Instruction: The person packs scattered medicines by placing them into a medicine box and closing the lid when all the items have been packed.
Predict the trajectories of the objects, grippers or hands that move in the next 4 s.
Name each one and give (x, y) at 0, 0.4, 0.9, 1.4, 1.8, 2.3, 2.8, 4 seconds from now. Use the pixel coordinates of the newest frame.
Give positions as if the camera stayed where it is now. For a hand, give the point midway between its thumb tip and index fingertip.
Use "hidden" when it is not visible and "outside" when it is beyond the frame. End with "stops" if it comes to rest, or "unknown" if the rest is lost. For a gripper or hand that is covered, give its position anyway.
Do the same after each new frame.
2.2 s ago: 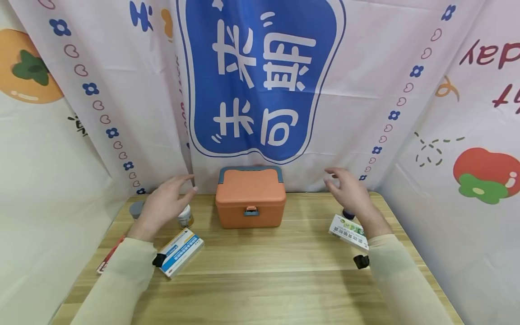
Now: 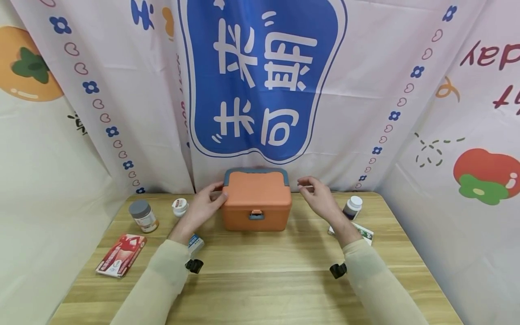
orange medicine box with hinged lid: (257, 200) (261, 204) (267, 208) (269, 213) (269, 218) stops
left hand: (219, 186) (223, 190) (229, 196) (231, 202) (230, 208) (229, 211) stops
right hand: (291, 184) (289, 185) (289, 185) (292, 188) (292, 193) (292, 196) (296, 201) (297, 206)

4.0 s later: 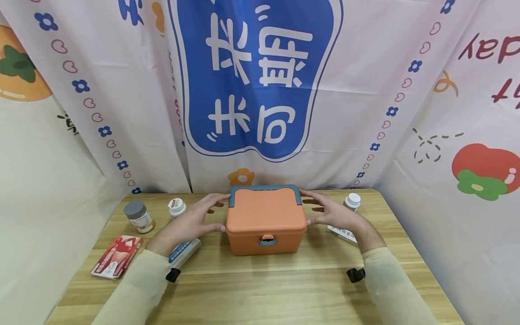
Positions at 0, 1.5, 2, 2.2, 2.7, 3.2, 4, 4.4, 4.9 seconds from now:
left hand: (222, 211) (222, 194) (223, 186) stops
right hand: (295, 205) (295, 190) (292, 182) stops

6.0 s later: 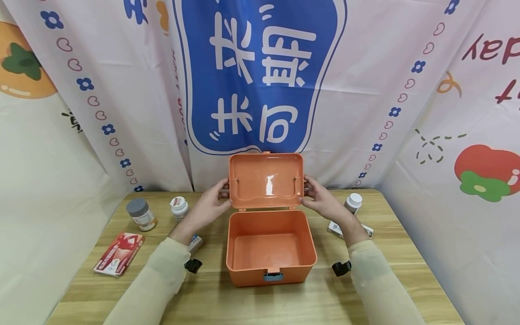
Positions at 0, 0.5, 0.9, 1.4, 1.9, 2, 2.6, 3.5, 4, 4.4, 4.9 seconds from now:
left hand: (226, 188) (225, 186) (224, 184) (225, 184) (225, 186) (224, 187) (224, 188) (224, 192) (224, 194) (225, 194) (226, 199)

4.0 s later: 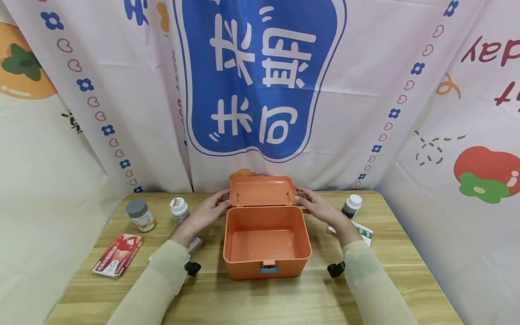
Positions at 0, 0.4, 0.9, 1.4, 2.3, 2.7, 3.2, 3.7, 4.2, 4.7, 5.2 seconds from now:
left hand: (224, 195) (224, 195) (226, 200) (227, 206) stops
right hand: (287, 191) (287, 191) (288, 191) (290, 191) (314, 183) (327, 179) (342, 177) (354, 180) (356, 185) (348, 192) (346, 198)

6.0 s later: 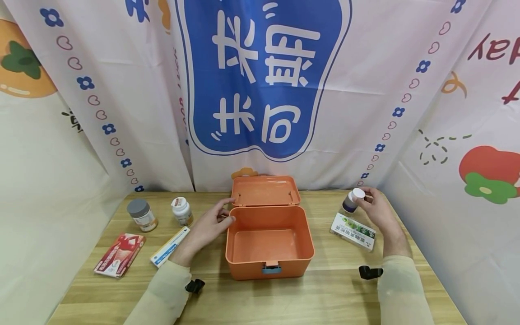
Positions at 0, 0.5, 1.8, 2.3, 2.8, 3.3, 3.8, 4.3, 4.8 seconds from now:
dark medicine bottle with white cap: (353, 200) (352, 192) (332, 186) (325, 187) (314, 191) (304, 197) (297, 205) (293, 211) (292, 216)
right hand: (349, 193) (347, 185) (328, 179) (321, 180) (310, 183) (299, 190) (290, 198) (286, 203) (284, 209)

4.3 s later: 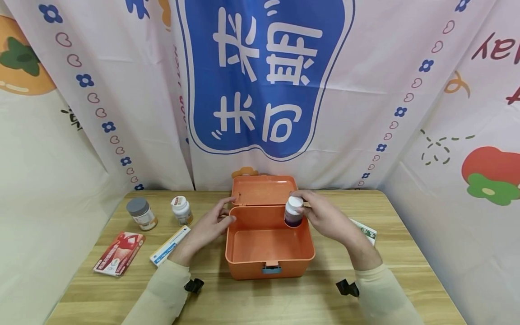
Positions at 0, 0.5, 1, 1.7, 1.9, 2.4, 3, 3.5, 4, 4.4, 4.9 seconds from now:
dark medicine bottle with white cap: (294, 211) (293, 216) (292, 218) (289, 225) (288, 227) stops
right hand: (287, 203) (284, 208) (282, 213) (282, 222) (280, 223) (284, 223) (280, 220) (284, 213) (292, 204) (301, 200) (311, 199)

